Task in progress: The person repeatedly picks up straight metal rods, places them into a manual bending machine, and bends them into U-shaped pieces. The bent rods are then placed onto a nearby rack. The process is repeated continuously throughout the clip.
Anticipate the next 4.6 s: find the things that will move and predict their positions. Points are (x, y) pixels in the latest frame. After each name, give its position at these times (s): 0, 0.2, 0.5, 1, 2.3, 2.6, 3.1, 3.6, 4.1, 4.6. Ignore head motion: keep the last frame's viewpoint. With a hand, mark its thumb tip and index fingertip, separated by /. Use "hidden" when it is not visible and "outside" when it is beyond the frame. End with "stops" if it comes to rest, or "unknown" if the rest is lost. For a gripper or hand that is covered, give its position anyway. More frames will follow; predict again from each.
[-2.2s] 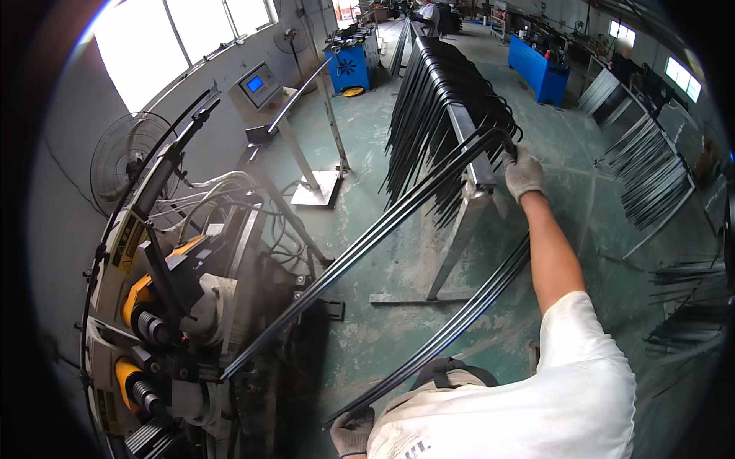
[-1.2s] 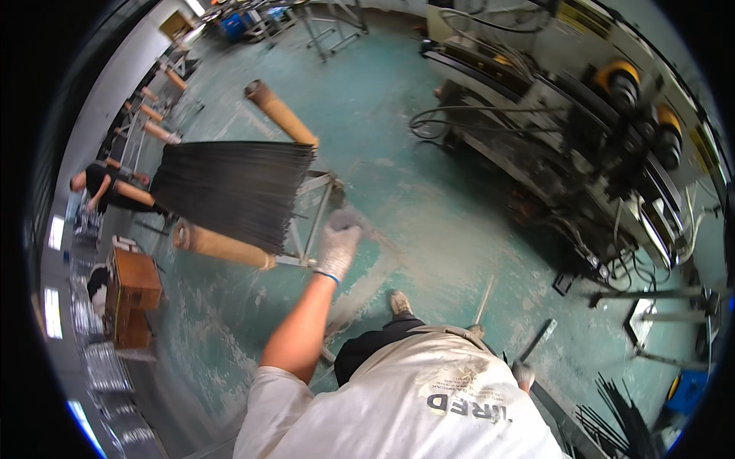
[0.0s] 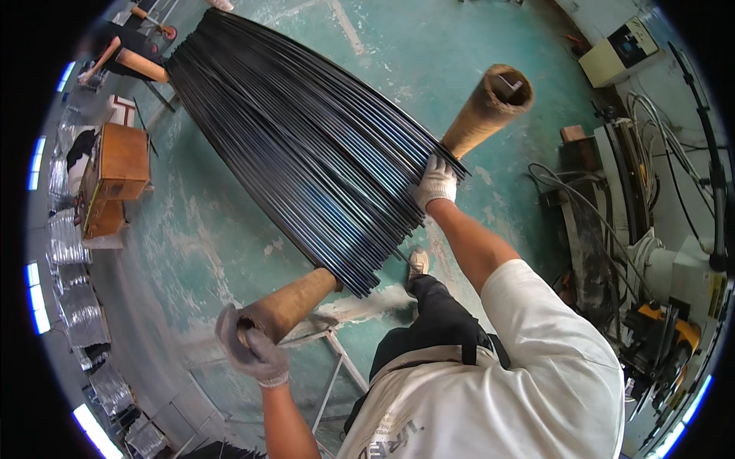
bunch of black metal rods: hidden hidden hidden (316, 118) (302, 125) (336, 146) (408, 259) (578, 354) (649, 341) (658, 354)
left hand: (247, 329)/(231, 310) (247, 331)/(230, 310) (248, 332)/(230, 310) (249, 329)/(233, 311) (258, 330)/(241, 312) (324, 330)/(317, 319) (398, 216)/(405, 222) (590, 222)/(593, 219) (697, 257)/(695, 252) (672, 204)/(671, 214)
right hand: (414, 186)/(436, 158) (414, 181)/(432, 164) (414, 185)/(426, 178) (406, 196)/(412, 198) (405, 196)/(414, 190) (417, 238)/(430, 230) (506, 401)/(515, 405) (576, 409)/(578, 411) (621, 383)/(622, 379) (647, 386)/(648, 378)

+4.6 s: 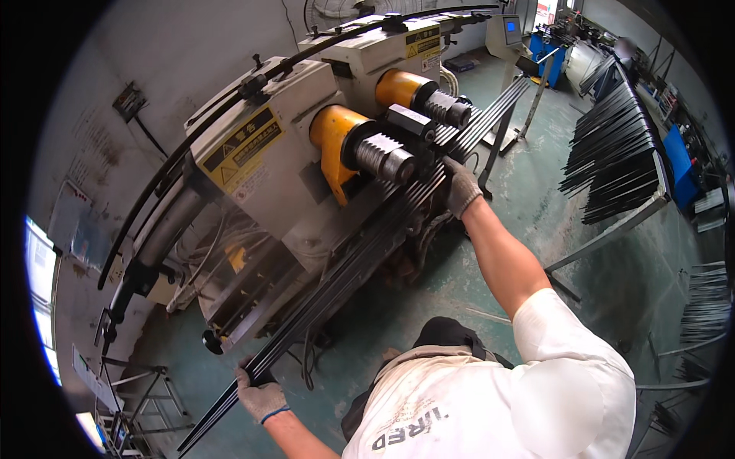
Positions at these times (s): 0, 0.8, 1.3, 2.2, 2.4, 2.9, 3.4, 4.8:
bunch of black metal rods: (396, 216) (412, 176) (411, 176) (362, 217) (359, 221) (361, 226) (408, 223) (400, 162)
left hand: (232, 370)/(240, 362) (227, 318)/(237, 310) (241, 312)/(246, 301) (216, 352)/(218, 343) (193, 386)/(193, 377) (184, 396)/(181, 385) (211, 412)/(214, 395) (256, 318)/(263, 309)
right hand: (445, 157)/(433, 162) (418, 162)/(416, 161) (451, 167)/(445, 174) (456, 252)/(456, 258) (460, 272)/(463, 277) (459, 286)/(460, 293) (420, 268)/(429, 276) (472, 288)/(477, 292)

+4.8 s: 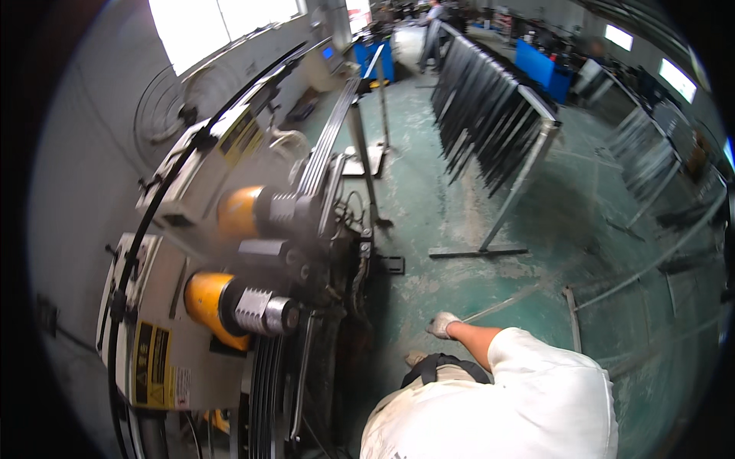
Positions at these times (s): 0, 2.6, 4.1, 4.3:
bunch of black metal rods: (287, 270) (286, 236) (287, 270) (287, 271)
left hand: outside (98, 224)/(86, 217) (127, 291)/(110, 269) (130, 294)/(114, 273)
right hand: (426, 329)/(432, 326) (266, 238)/(269, 227) (285, 269)/(283, 266) (285, 269)/(286, 270)

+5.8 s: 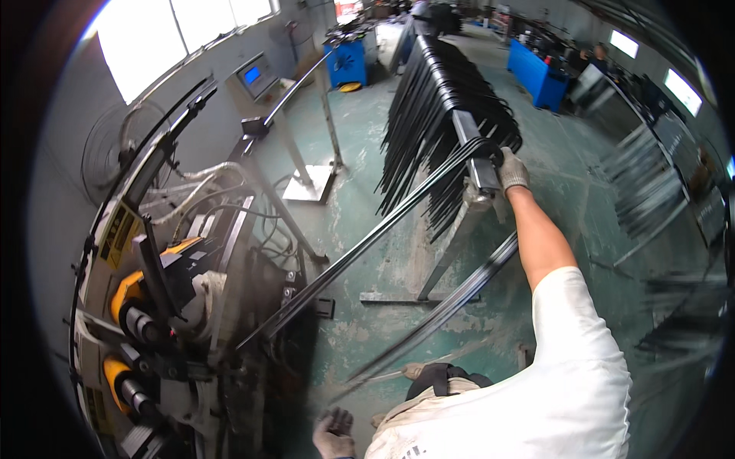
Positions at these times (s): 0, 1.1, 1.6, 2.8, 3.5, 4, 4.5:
right hand: (500, 147)/(505, 146) (340, 433)/(331, 424) outside outside outside outside (278, 366)/(274, 354)

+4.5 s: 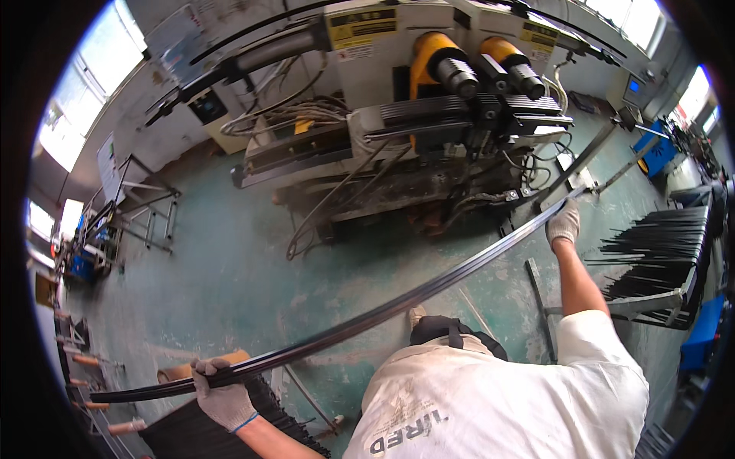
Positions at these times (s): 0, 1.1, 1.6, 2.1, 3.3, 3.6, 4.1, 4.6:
bunch of black metal rods: (385, 311) (472, 117) (482, 120) (480, 119) (425, 114) (412, 125) (407, 132) (466, 167)
left hand: (196, 370)/(199, 360) (259, 151)/(267, 146) (292, 129)/(302, 126) (308, 128)/(315, 131) (275, 141)/(283, 137) (201, 180)/(207, 174) (193, 181)/(199, 178) (192, 206)/(205, 196)
right hand: (546, 214)/(551, 207) (507, 105)/(497, 106) (496, 114)/(491, 117) (484, 118)/(488, 117) (486, 183)/(483, 193) (469, 219)/(467, 226) (466, 231)/(462, 239) (454, 212)/(453, 223)

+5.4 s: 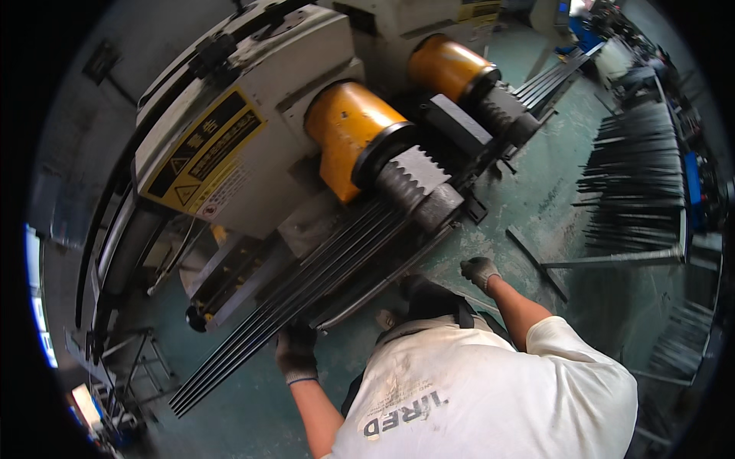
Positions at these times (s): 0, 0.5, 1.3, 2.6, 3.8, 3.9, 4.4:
bunch of black metal rods: (385, 224) (440, 168) (471, 168) (482, 167) (469, 172) (471, 168) (462, 178)
left hand: (282, 333)/(290, 321) (240, 354)/(245, 335) (92, 368)/(89, 339) outside unknown
right hand: (462, 261)/(464, 269) (480, 188)/(474, 181) (464, 124)/(450, 123) (453, 128)/(447, 120) (437, 139)/(433, 126) (440, 145)/(434, 132) (443, 154)/(435, 136)

